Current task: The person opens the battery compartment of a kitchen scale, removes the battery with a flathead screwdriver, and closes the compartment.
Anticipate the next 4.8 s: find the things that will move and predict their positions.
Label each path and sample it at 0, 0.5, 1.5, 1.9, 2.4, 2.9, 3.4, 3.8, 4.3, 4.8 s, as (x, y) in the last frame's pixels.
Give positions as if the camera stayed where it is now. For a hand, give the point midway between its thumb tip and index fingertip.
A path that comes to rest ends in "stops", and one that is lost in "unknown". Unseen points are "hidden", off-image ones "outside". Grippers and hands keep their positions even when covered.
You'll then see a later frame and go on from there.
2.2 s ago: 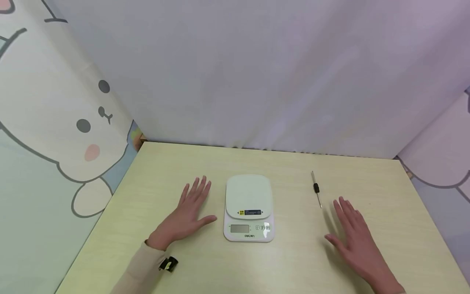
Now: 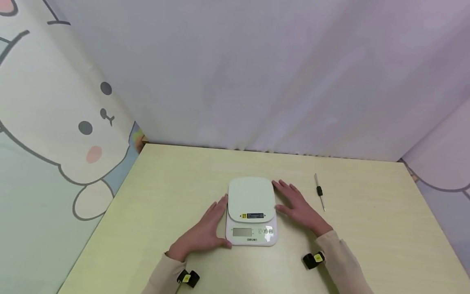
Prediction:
white kitchen scale: (252, 212) (251, 212) (252, 212) (252, 212) (252, 212) (255, 211) (255, 207) (254, 202) (253, 197) (256, 189)
left hand: (229, 222) (229, 224) (231, 225) (231, 225) (230, 224) (232, 224) (231, 220) (229, 208) (229, 195) (233, 183)

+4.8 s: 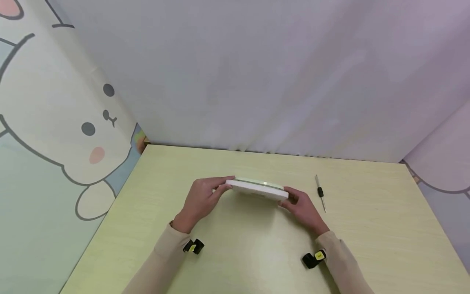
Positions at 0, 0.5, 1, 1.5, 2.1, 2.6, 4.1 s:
white kitchen scale: (257, 189) (258, 182) (257, 185) (256, 191) (255, 197) (255, 197) (260, 201)
white battery cover: hidden (244, 192) (245, 195) (245, 195) (244, 200) (244, 200) (258, 211)
left hand: (234, 184) (233, 171) (233, 169) (237, 171) (238, 176) (237, 169) (225, 203)
right hand: (279, 198) (277, 200) (280, 197) (280, 203) (279, 207) (278, 209) (293, 197)

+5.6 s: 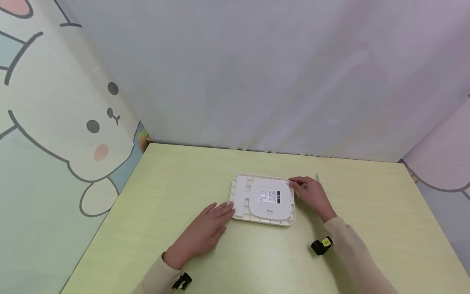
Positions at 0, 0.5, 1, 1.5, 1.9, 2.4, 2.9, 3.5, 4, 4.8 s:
small black-handled screwdriver: (318, 179) (318, 179) (318, 179) (318, 179) (318, 179) (318, 179) (318, 179) (318, 179) (318, 179) (317, 188)
white battery cover: (269, 210) (269, 211) hidden hidden hidden hidden hidden (266, 209) (264, 221) (264, 222)
left hand: (230, 222) (233, 197) (237, 198) unknown
right hand: (292, 183) (288, 191) (271, 208) (269, 210) (269, 210) (269, 210) (268, 210) (267, 206) (275, 213) (319, 189)

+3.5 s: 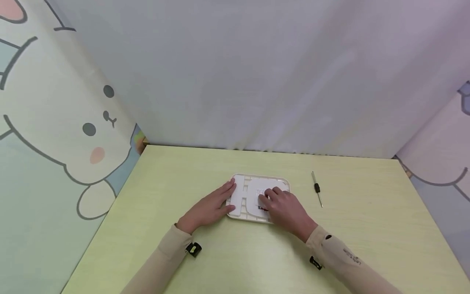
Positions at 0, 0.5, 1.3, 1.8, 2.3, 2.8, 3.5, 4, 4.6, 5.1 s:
small black-handled screwdriver: (317, 188) (317, 188) (312, 185) (315, 186) (317, 191) (300, 193) (288, 201) (290, 200) stops
white battery cover: (263, 207) (261, 220) (261, 220) (255, 232) (253, 237) stops
left hand: (234, 198) (234, 198) (247, 202) (248, 208) (235, 197) unknown
right hand: (264, 204) (271, 211) (315, 187) (315, 186) (318, 186) (301, 191) (282, 206) (285, 204) (291, 201) (296, 203)

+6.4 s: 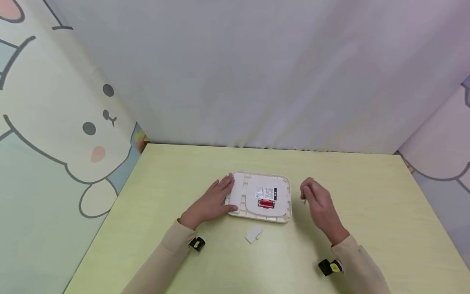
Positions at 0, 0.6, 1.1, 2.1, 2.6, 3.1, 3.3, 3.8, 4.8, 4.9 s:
small black-handled screwdriver: (305, 198) (305, 189) (305, 183) (316, 182) (280, 193) (265, 197) (262, 198) (258, 198) (239, 193) (238, 195)
red battery: (267, 203) (266, 203) (300, 189) (307, 185) stops
right hand: (304, 192) (274, 207) (308, 194) (311, 182) (279, 194) (261, 200) (260, 200) (257, 200) (243, 201) (241, 202)

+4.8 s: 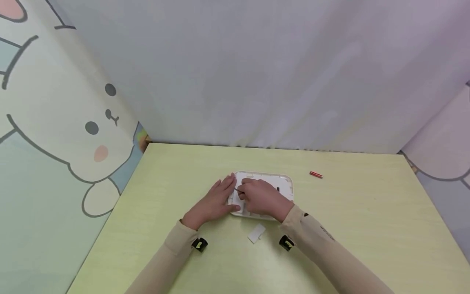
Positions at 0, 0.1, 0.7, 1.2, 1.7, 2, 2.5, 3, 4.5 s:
small black-handled screwdriver: (242, 193) (241, 195) (244, 193) (253, 189) (271, 194) (259, 192) (241, 195) (244, 193) (259, 189)
right hand: (245, 201) (244, 202) (242, 201) (253, 196) (265, 199) (258, 197) (244, 202) (248, 199) (259, 197)

